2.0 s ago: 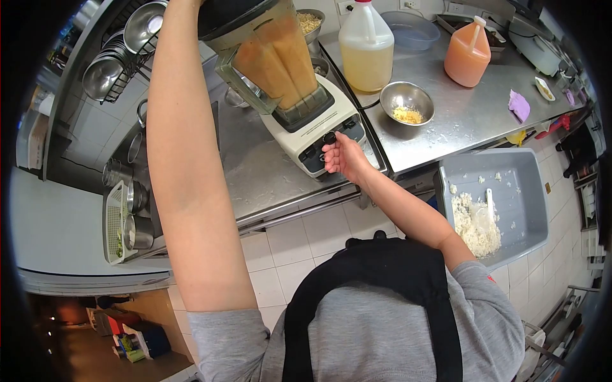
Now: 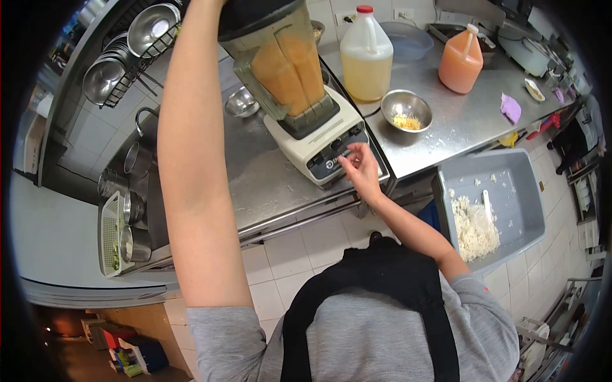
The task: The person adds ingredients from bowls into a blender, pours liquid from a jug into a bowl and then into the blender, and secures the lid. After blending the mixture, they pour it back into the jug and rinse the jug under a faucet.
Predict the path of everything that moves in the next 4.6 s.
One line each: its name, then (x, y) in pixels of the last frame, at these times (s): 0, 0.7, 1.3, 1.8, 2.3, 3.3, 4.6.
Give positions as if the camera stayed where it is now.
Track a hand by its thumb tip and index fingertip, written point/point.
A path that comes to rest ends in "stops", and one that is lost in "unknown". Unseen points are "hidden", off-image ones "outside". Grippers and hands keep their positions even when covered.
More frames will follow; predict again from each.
clear blender jar: (284, 72) (284, 72) (284, 72) (282, 61) (240, 100) (186, 166) (220, 146)
black blender lid: hidden (250, 2) (250, 2) outside (243, 52) (242, 96) (244, 90)

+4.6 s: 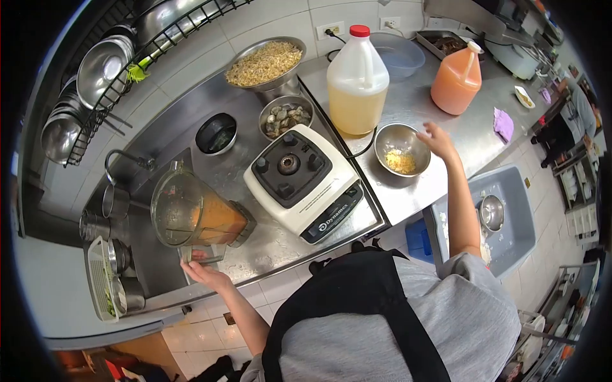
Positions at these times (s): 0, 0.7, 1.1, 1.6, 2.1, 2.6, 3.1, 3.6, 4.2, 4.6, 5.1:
clear blender jar: (199, 216) (199, 214) (199, 214) (199, 214) (199, 214) (194, 218) (190, 221) (185, 167) (193, 163) stops
white blender motor base: (302, 183) (302, 183) (302, 183) (302, 183) (302, 183) (302, 183) (302, 183) (302, 183) (304, 185) (315, 177) (377, 139)
small steel bowl for minced garlic: (402, 152) (427, 137) stops
translucent gallon jug of yellow liquid: (357, 86) (357, 86) (356, 87) (357, 85) (372, 74) (173, 234) (183, 313) (213, 246) stops
red jug cap: (360, 32) (360, 32) (358, 30) (356, 31) outside (176, 146) (114, 319) (158, 235) stops
left hand: (188, 262)/(193, 255) (227, 270)/(212, 267) (302, 177)/(286, 156) (371, 51)/(374, 60) (357, 9)/(362, 34) unknown
right hand: (418, 132)/(424, 124) (446, 127)/(449, 118) (351, 29)/(363, 19) (391, 119)/(389, 112) (400, 141)/(390, 131) (311, 221)/(304, 206) (195, 235)/(192, 228) (182, 184)/(176, 164) (346, 149)/(334, 156) (352, 144)/(346, 140) (418, 136)/(403, 130)

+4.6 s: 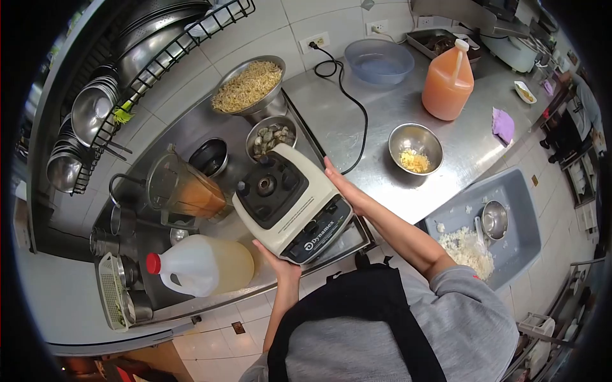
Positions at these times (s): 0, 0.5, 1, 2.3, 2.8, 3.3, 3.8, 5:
black blender lid: (208, 156) (208, 156) (208, 156) (208, 156) (208, 156) (208, 156) (208, 156) (164, 146)
white blender motor base: (290, 204) (351, 162) (354, 154) (329, 166) stops
small steel bowl for minced garlic: (415, 150) (415, 150) (426, 145) (131, 189) (134, 187) (199, 124) (177, 123) (209, 156)
left hand: (253, 241)/(269, 222) (301, 182)/(318, 173) (306, 173)/(311, 167) (186, 335)/(175, 313) (177, 323)/(169, 304) (168, 304)/(163, 290) (154, 229)/(151, 222) (181, 162)/(178, 155)
right hand: (328, 167)/(327, 161) (400, 152)/(387, 145) (440, 145)/(445, 143) (152, 167)/(126, 165) (156, 162)/(133, 158) (223, 121)/(233, 109) (200, 117)/(205, 117) (219, 145)/(228, 143)

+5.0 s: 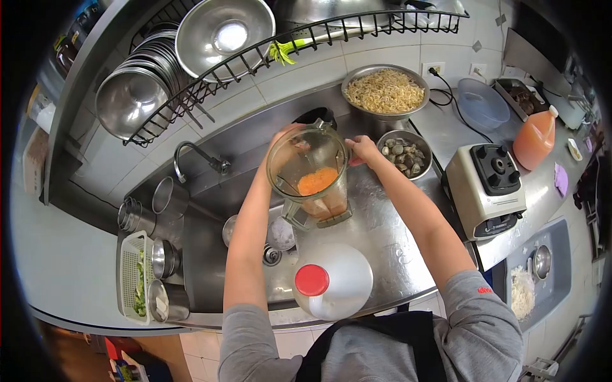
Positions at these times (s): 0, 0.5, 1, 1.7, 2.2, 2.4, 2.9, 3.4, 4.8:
clear blender jar: (312, 176) (312, 176) (309, 184) (315, 225) (315, 225) (314, 196) (261, 226) (219, 330) (271, 357)
black blender lid: (315, 120) (340, 165) stops
small steel bowl for minced garlic: (346, 151) (338, 178) stops
translucent gallon jug of yellow liquid: (334, 281) (334, 281) (334, 281) (345, 276) (351, 266) stops
red jug cap: (312, 280) (312, 280) (312, 280) (316, 285) (328, 261) (386, 191) (449, 250) hidden hidden
left hand: (308, 147)/(304, 139) (269, 190)/(286, 197) (291, 203)/(293, 209) (344, 288)/(298, 258) (342, 272)/(302, 239) (289, 220)/(279, 213) (237, 213)/(244, 217) (164, 313)/(179, 323) (161, 312)/(165, 316)
right hand: (346, 143)/(351, 144) (366, 151)/(368, 155) (344, 237)/(337, 213) (322, 298)/(285, 279) (348, 257)/(317, 253) (388, 210)/(361, 174) (452, 249)/(439, 237) (315, 344)/(292, 322) (275, 355)/(273, 284)

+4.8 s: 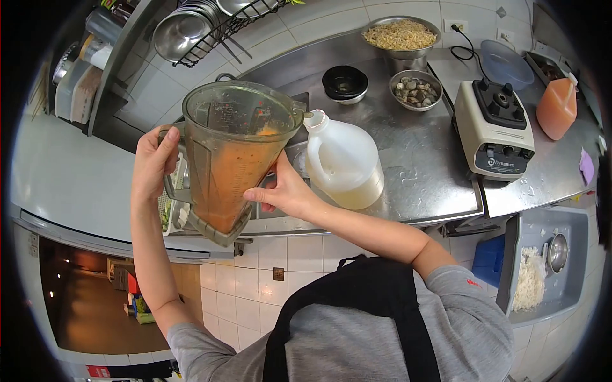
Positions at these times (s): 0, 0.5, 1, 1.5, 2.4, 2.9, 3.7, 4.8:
clear blender jar: (232, 160) (233, 160) (234, 156) (230, 154) (223, 153) (220, 152) (217, 149) (214, 147)
left hand: (174, 126)/(176, 142) (174, 117)/(170, 138) (175, 111)/(176, 126) (172, 106)/(171, 122) (165, 101)/(164, 117) (164, 96)/(163, 113) (162, 90)/(159, 110) (159, 86)/(152, 108)
right hand: (246, 193)/(265, 144) (240, 194)/(260, 149) (238, 191)/(258, 148) (235, 189)/(256, 144) (228, 189)/(249, 144) (225, 187)/(246, 143) (222, 185)/(245, 138) (220, 184)/(242, 138)

